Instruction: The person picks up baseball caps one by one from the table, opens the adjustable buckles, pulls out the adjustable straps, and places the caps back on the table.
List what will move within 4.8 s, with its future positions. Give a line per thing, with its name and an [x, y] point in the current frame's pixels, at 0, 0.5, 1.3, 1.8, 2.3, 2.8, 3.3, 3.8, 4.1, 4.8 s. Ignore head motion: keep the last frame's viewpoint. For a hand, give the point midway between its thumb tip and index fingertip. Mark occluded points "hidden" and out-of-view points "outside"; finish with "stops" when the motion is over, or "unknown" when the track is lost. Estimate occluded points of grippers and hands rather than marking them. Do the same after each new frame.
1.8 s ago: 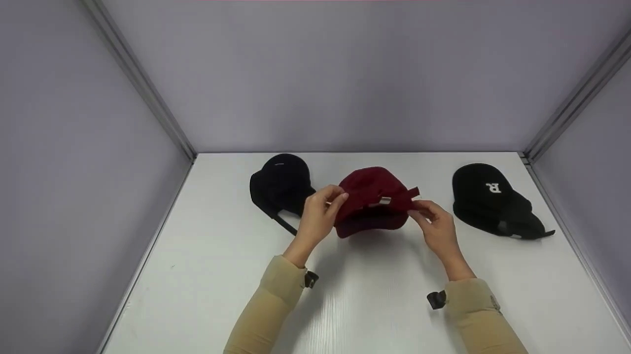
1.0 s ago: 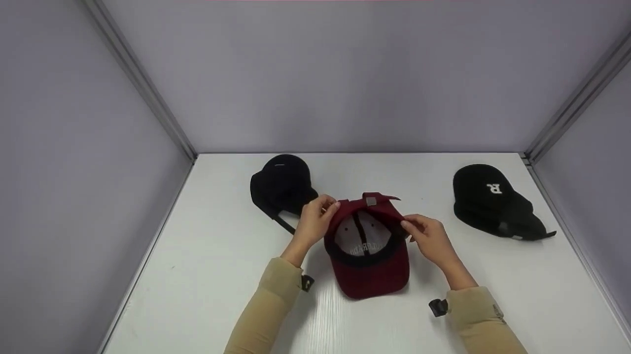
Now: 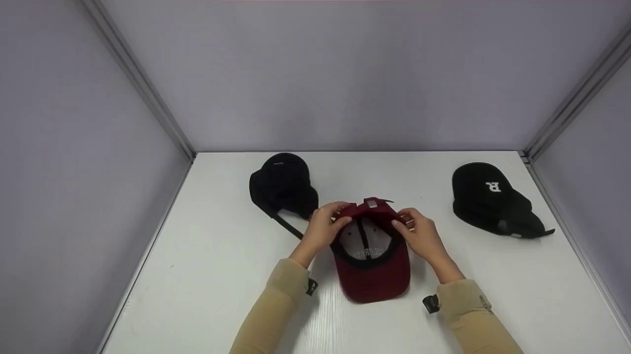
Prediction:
left hand: [350, 211] [354, 212] [356, 206] [370, 197] [373, 196] [368, 199] [355, 196] [359, 195] [359, 204] [354, 218]
right hand: [393, 218] [386, 207] [384, 205] stops

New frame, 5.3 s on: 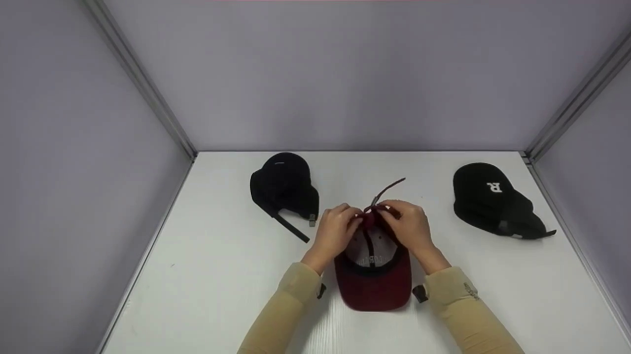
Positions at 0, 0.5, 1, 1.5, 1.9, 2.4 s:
right hand: [377, 207] [377, 207] [384, 202] [379, 205] [388, 201] [394, 199]

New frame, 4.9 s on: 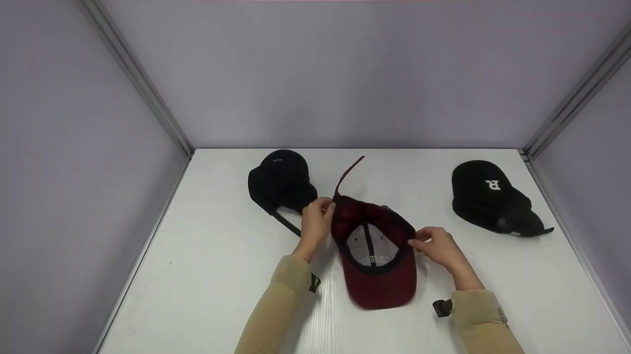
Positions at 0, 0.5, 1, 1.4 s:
dark red baseball cap: [375, 252] [374, 252] [374, 238] [373, 220]
left hand: [332, 203] [334, 202] [335, 196] [332, 185]
right hand: [409, 240] [408, 243] [410, 231] [411, 217]

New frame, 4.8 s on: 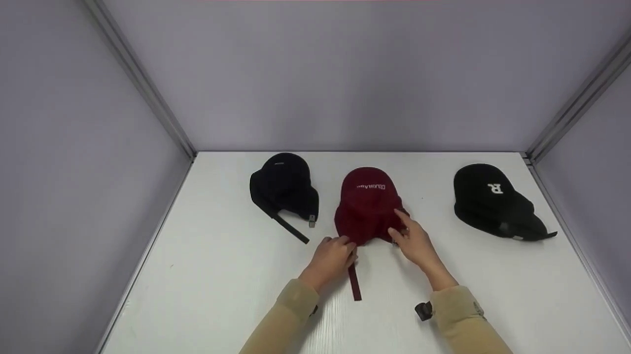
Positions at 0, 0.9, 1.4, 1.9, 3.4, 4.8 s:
dark red baseball cap: [370, 206] [360, 193] [354, 186] stops
left hand: [352, 252] [346, 239] [342, 228] [337, 225] [364, 231] [395, 239]
right hand: [392, 219] [378, 204] [370, 197] [363, 193] [412, 225] [509, 214]

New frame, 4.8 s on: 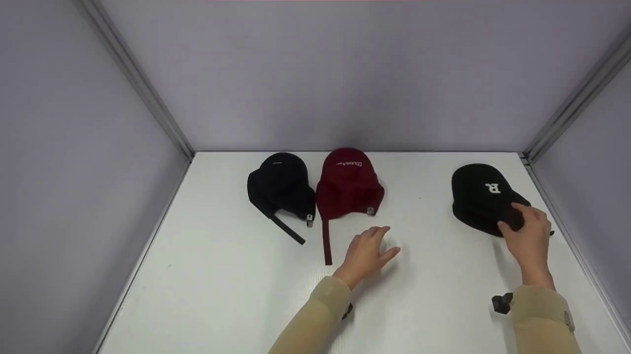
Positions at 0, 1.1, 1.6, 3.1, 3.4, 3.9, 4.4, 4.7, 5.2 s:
black baseball cap with white R: [492, 200] [478, 201] [454, 212] [428, 222] [418, 220] [409, 216] [404, 215] [403, 213] [400, 212]
left hand: [393, 238] [411, 238] [414, 237] [398, 210] [385, 207] [370, 203] [365, 205] [383, 228] [378, 218]
right hand: [507, 213] [492, 218] [469, 222] [463, 210] [453, 220] [444, 210] [435, 200] [432, 198] [430, 197]

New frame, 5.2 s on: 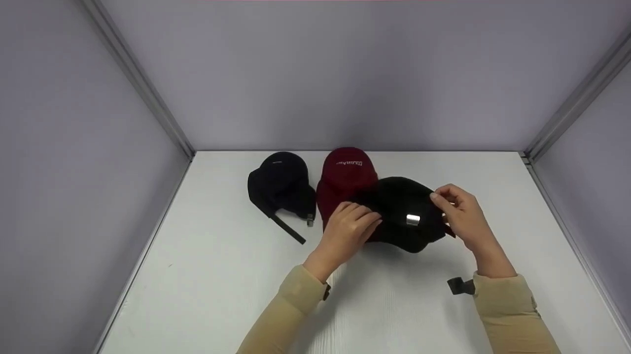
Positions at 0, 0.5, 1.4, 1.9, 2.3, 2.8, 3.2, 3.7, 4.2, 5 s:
black baseball cap with white R: [400, 212] [388, 243] [382, 252] [381, 253] [384, 255] [385, 258] stops
left hand: [379, 218] [376, 209] [374, 205] [375, 208] [373, 220] [377, 218] [391, 204] [392, 208] [377, 205] [363, 202]
right hand: [430, 198] [423, 201] [412, 218] [411, 215] [414, 207] [407, 206] [401, 207] [399, 209] stops

